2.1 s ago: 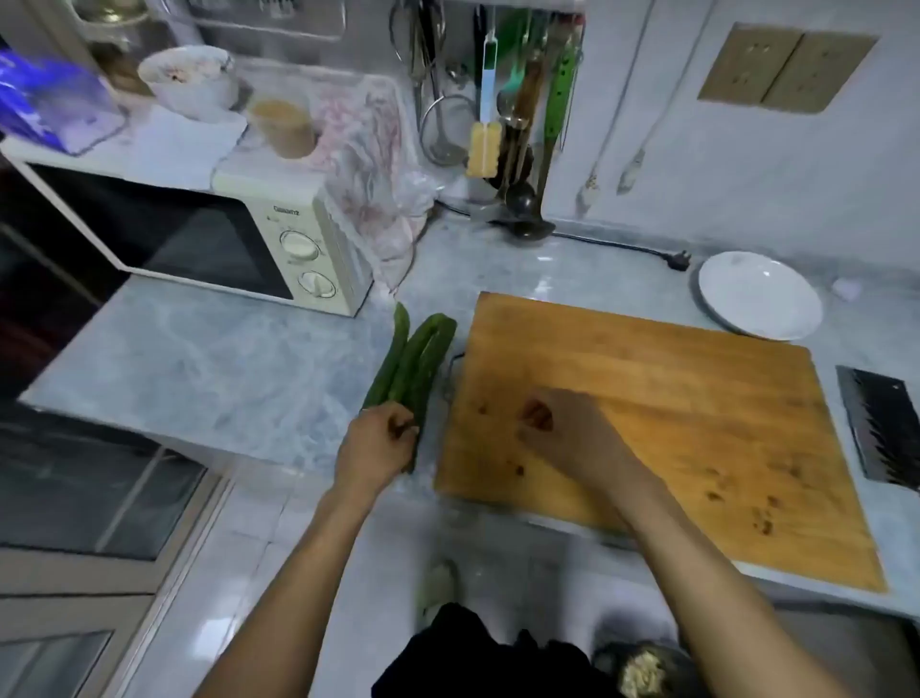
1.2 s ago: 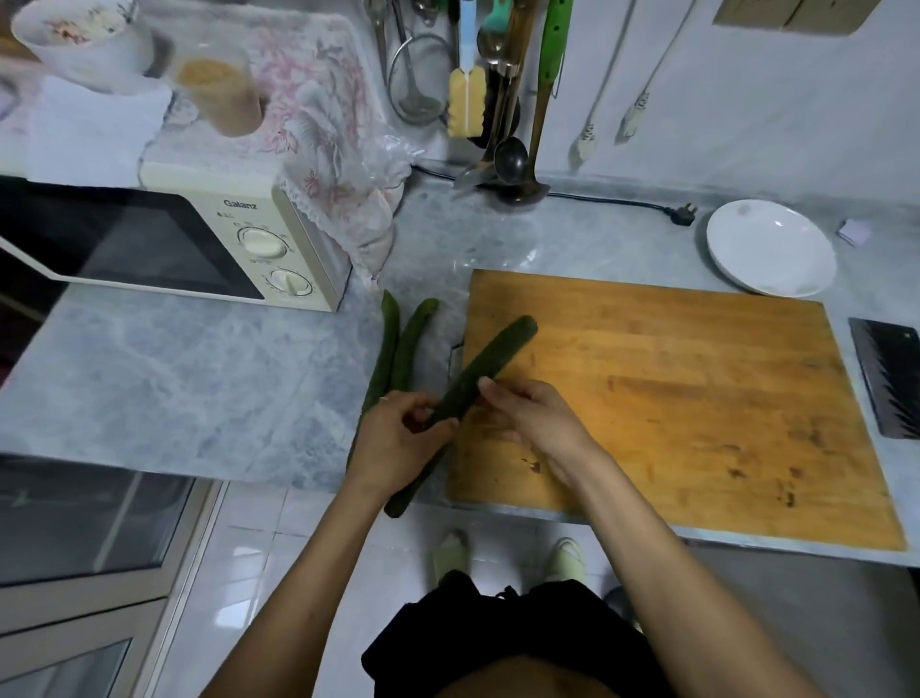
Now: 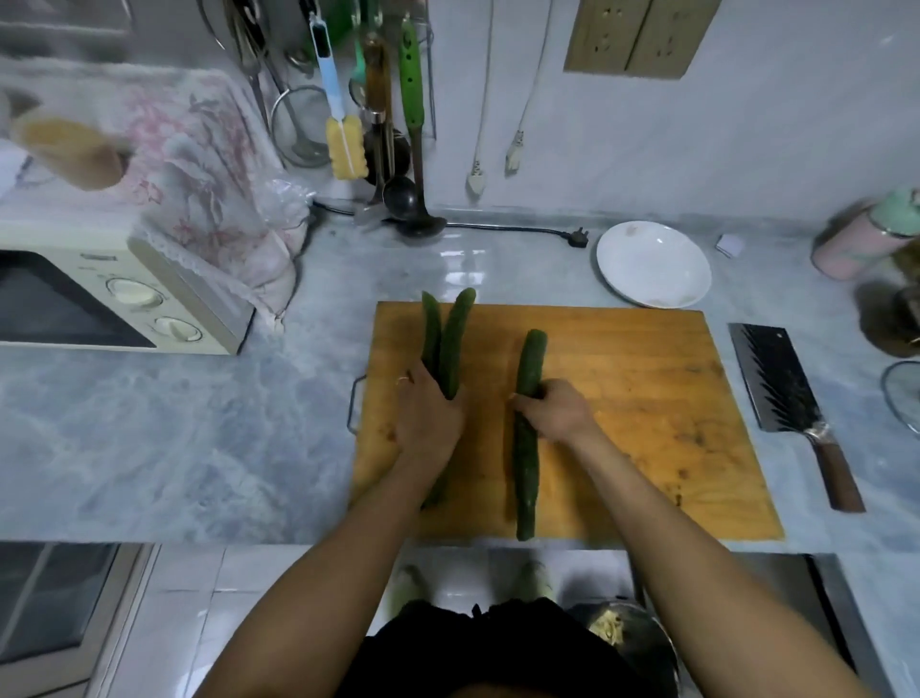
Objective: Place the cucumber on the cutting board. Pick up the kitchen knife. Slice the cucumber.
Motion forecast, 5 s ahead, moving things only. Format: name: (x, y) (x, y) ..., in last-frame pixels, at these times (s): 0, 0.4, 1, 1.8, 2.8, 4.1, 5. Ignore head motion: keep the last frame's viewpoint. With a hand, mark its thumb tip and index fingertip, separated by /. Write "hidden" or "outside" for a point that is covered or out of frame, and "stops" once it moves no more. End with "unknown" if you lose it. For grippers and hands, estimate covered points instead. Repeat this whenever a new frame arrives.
dark green cucumber: (526, 432) (493, 412) (479, 393) (479, 393) (480, 391) (554, 417) (552, 422)
pair of long cucumbers: (438, 386) (420, 396) (412, 408) stops
cleaver-style kitchen knife: (786, 399) (786, 399) (786, 399) (796, 392) (616, 358) (672, 374) (676, 373)
left hand: (469, 381)/(423, 360) (445, 400)/(403, 388) (510, 396)/(509, 389) (769, 423)/(770, 424) (510, 386)/(484, 365) (609, 415)/(630, 386) (613, 408)/(625, 389)
right hand: (508, 392)/(517, 405) (479, 391)/(490, 389) (586, 410)/(592, 414) (822, 451)/(834, 446) (659, 401)/(672, 403) (715, 408)/(735, 461) (729, 415)/(725, 473)

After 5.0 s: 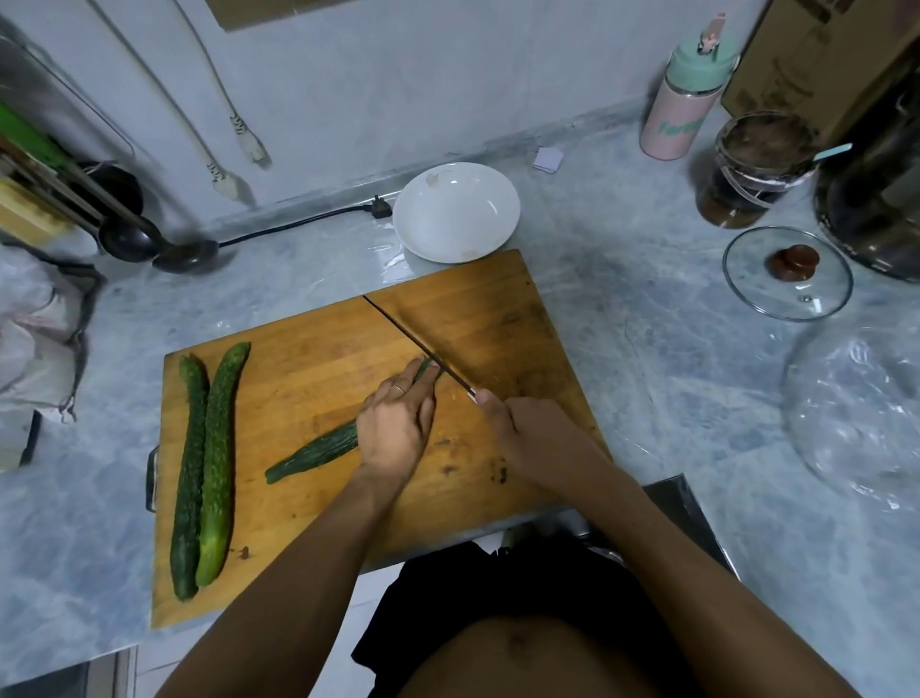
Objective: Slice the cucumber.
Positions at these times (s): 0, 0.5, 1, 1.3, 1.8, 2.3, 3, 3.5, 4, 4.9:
cleaver-style kitchen knife: (427, 354) (430, 341) (420, 335) (422, 337) (423, 345) (414, 346) (410, 336) (415, 334) (415, 344) (412, 332)
right hand: (480, 387)/(501, 449) (478, 378)/(504, 441) (458, 373)/(477, 430) (460, 376)/(480, 434) (473, 385)/(492, 444) (467, 383)/(491, 444) (460, 377)/(481, 435) (460, 372)/(478, 431) (471, 384)/(488, 443) (460, 373)/(479, 428)

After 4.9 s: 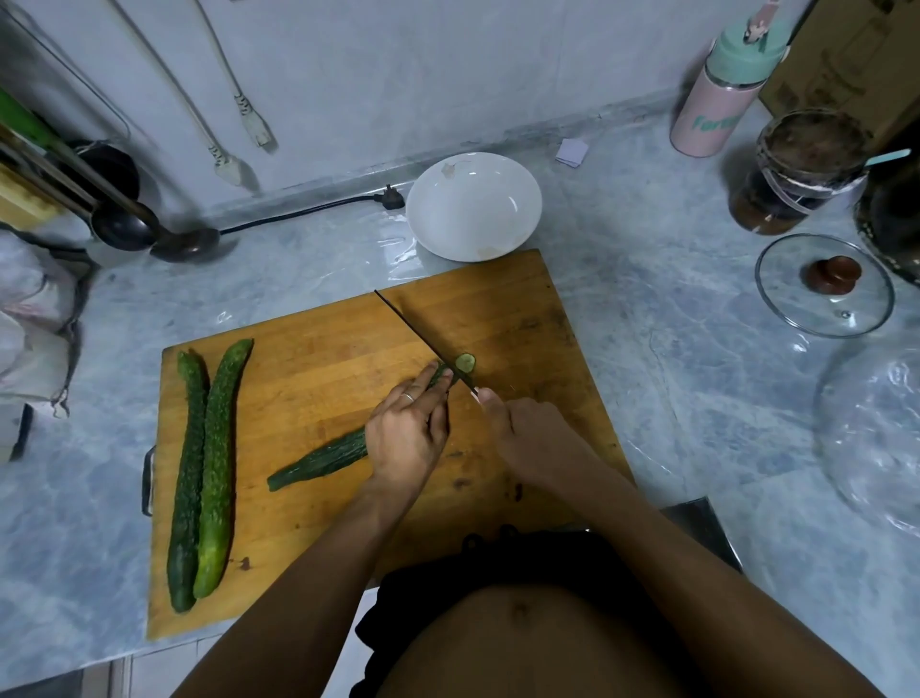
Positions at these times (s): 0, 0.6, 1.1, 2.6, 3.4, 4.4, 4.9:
right hand: (479, 386)/(497, 446) (482, 403)/(496, 456) (476, 394)/(497, 450) (481, 386)/(495, 448) (484, 399)/(510, 466) (489, 405)/(505, 465) (478, 391)/(491, 450)

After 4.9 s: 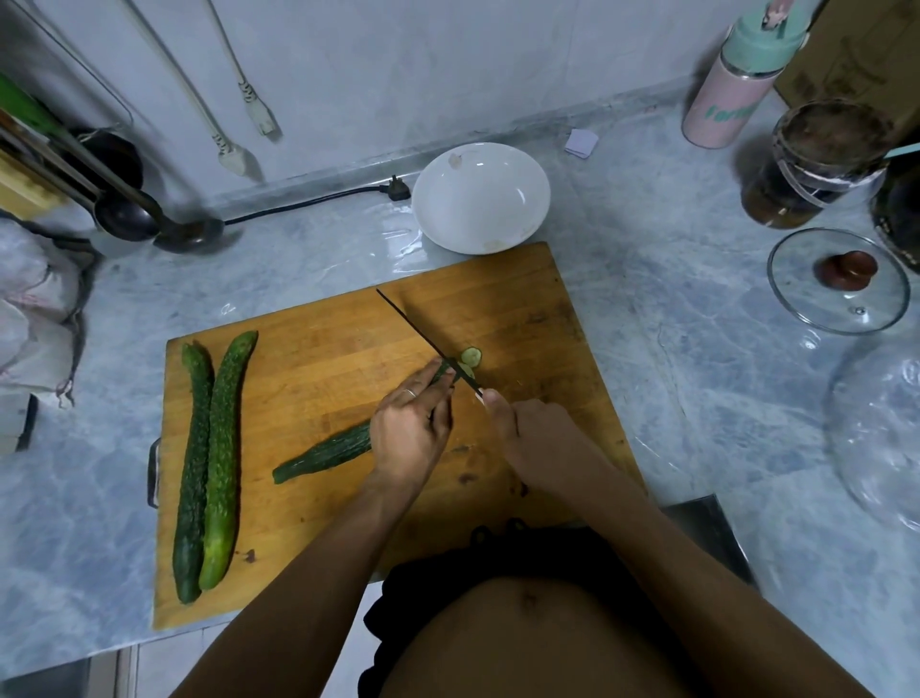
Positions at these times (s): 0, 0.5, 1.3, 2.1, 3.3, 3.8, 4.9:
dark green cucumber: (362, 438) (342, 443) (341, 447) (340, 447) (389, 424) (359, 437) (329, 461)
cleaver-style kitchen knife: (436, 348) (446, 349) (439, 356) (435, 361) (489, 400) (467, 344) (411, 386)
left hand: (442, 398)/(450, 375) (434, 403)/(438, 374) (434, 403)/(440, 374) (435, 406)/(442, 378) (452, 342)/(480, 343) (440, 398)/(442, 373) (416, 414)/(419, 400)
right hand: (485, 385)/(497, 446) (495, 386)/(514, 453) (498, 395)/(519, 465) (491, 407)/(496, 462) (509, 435)/(550, 440) (518, 394)/(544, 452) (467, 435)/(486, 480)

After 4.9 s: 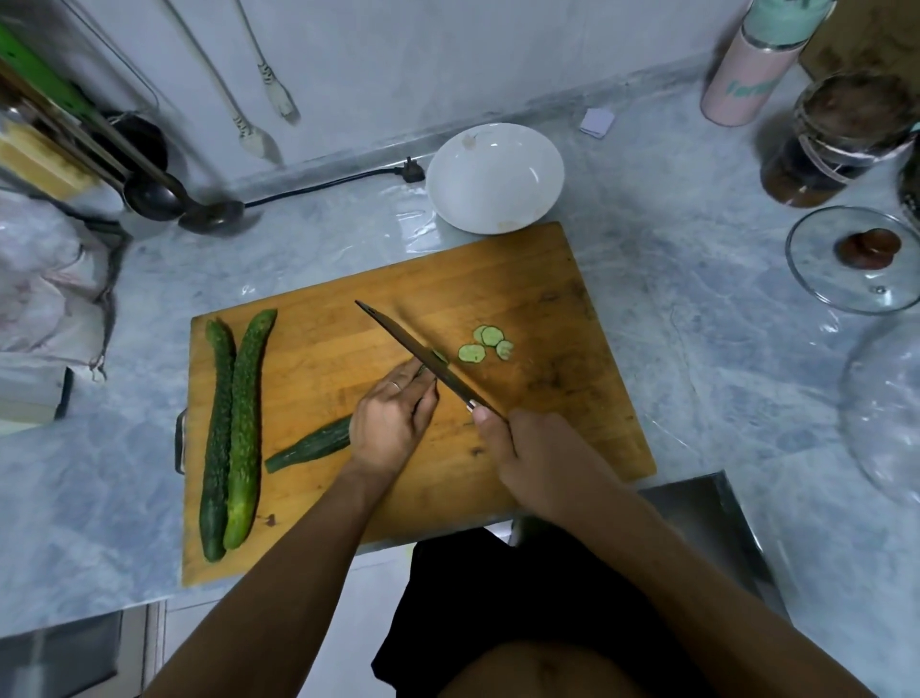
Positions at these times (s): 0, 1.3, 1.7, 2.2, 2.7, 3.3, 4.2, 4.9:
cleaver-style kitchen knife: (424, 357) (418, 350) (413, 350) (418, 339) (410, 347) (401, 345) (400, 349) (407, 344)
right hand: (477, 403)/(496, 449) (470, 390)/(493, 448) (463, 388)/(487, 447) (465, 373)/(485, 432) (463, 386)/(486, 438) (447, 382)/(467, 425) (453, 388)/(471, 435) (445, 383)/(469, 435)

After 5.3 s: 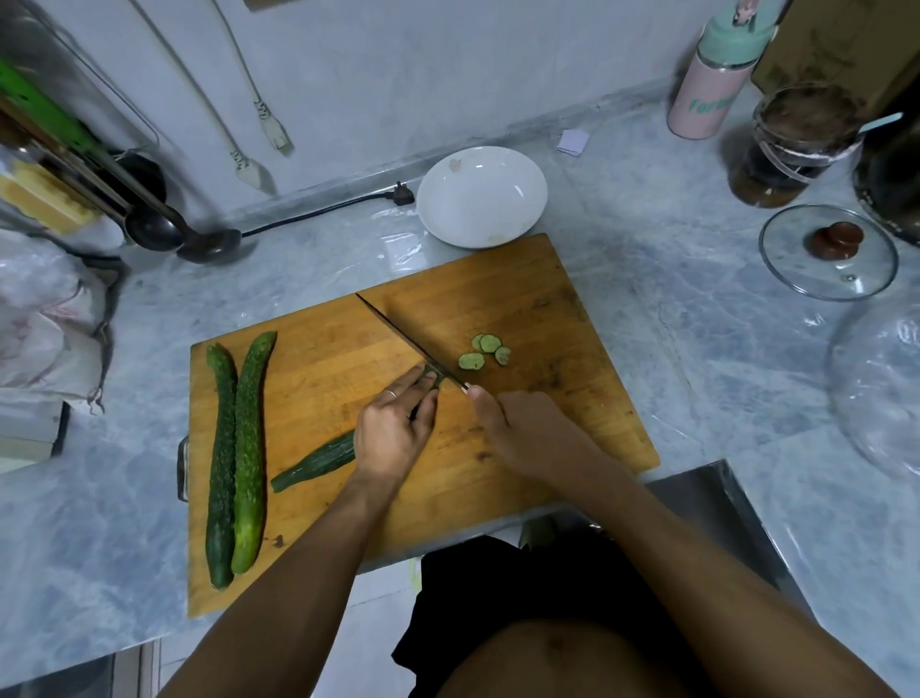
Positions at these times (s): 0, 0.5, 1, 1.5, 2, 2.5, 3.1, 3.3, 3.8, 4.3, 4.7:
cleaver-style kitchen knife: (418, 348) (407, 354) (415, 352) (417, 353) (409, 362) (408, 355) (404, 353) (401, 357) (401, 351) (411, 352) (409, 354)
right hand: (469, 382)/(493, 444) (453, 391)/(482, 444) (455, 386)/(479, 442) (468, 388)/(493, 445) (457, 399)/(486, 443) (449, 389)/(477, 438) (455, 390)/(485, 446) (451, 395)/(485, 442) (450, 387)/(481, 438) (455, 383)/(479, 440) (458, 389)/(489, 446)

